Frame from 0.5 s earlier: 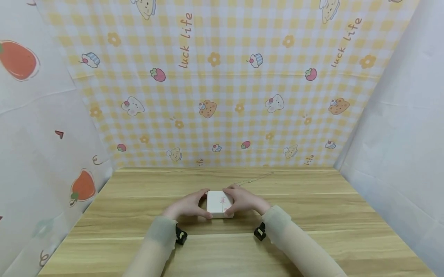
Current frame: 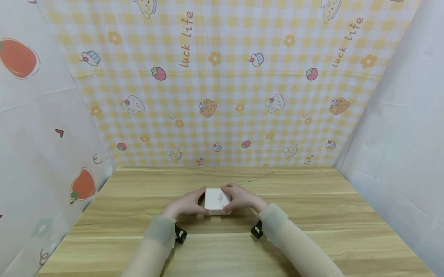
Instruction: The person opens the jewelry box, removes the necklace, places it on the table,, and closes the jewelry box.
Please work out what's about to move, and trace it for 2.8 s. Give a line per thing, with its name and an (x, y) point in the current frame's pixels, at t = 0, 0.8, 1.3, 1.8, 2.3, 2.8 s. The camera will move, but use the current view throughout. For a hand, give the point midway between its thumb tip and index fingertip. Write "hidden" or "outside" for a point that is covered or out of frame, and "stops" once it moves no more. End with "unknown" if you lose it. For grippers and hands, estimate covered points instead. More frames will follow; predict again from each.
small white jewelry box: (217, 201) (212, 193) (210, 188) (208, 185) stops
right hand: (218, 199) (213, 193) (211, 187) (209, 184) stops

